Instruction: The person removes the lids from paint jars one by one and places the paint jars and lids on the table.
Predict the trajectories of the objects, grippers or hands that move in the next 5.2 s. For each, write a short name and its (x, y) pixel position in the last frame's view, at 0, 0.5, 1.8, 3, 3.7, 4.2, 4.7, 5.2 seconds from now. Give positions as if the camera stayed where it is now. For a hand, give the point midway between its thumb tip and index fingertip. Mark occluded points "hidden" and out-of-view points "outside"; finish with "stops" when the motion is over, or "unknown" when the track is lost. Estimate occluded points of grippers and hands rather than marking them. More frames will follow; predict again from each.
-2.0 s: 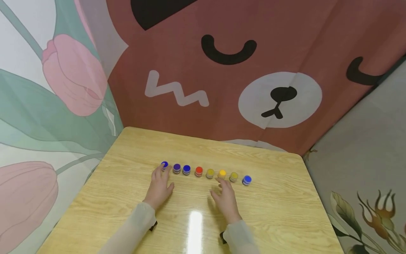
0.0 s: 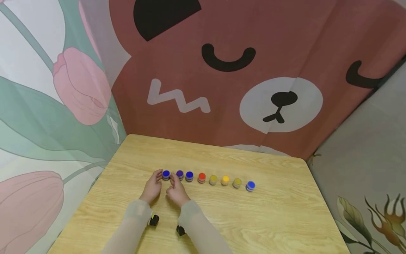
small blue paint jar: (166, 176) (165, 183) (165, 193) stops
blue paint jar lid: (166, 174) (165, 181) (165, 190) stops
left hand: (162, 176) (163, 180) (164, 189) stops
right hand: (172, 182) (171, 186) (168, 194) stops

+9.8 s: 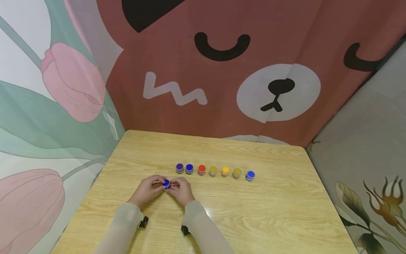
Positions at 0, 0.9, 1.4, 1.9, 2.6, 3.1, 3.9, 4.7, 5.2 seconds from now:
small blue paint jar: (167, 186) (166, 186) (167, 182) (167, 177) (168, 172) stops
blue paint jar lid: (166, 182) (163, 180) (156, 185) (159, 190) (161, 191) (161, 193) (164, 192) (164, 192) hidden
left hand: (166, 186) (164, 183) (159, 184) (161, 190) (162, 192) (162, 194) (164, 193) (165, 192) (171, 177)
right hand: (168, 187) (167, 187) (169, 184) (169, 178) (170, 177) (170, 177) (172, 176) (180, 178) (183, 176)

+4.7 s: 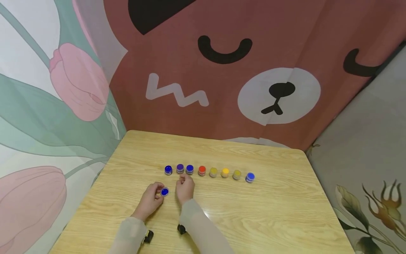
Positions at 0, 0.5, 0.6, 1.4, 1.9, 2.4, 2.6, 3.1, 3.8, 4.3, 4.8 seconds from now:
small purple paint jar: (180, 169) (180, 169) (180, 169) (180, 170) (179, 175) (179, 183) stops
purple paint jar lid: (180, 167) (180, 167) (180, 167) (180, 166) (179, 172) (179, 180) stops
left hand: (165, 192) (172, 177) (173, 174) (176, 172) (175, 175) (177, 180) stops

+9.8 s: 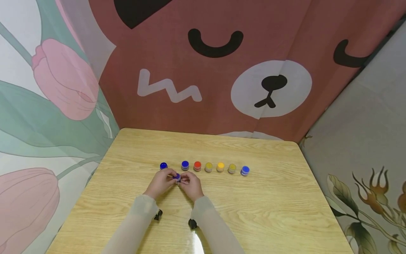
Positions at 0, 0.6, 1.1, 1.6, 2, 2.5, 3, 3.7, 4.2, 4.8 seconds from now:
small purple paint jar: (178, 181) (178, 180) (178, 178) (176, 176) (176, 174) (175, 171) (175, 168) stops
purple paint jar lid: (178, 177) (176, 175) (171, 180) (171, 186) (171, 189) (173, 190) stops
left hand: (178, 179) (177, 177) (175, 179) (175, 187) (174, 191) (175, 192) (175, 191) (175, 190) (175, 189) (177, 183)

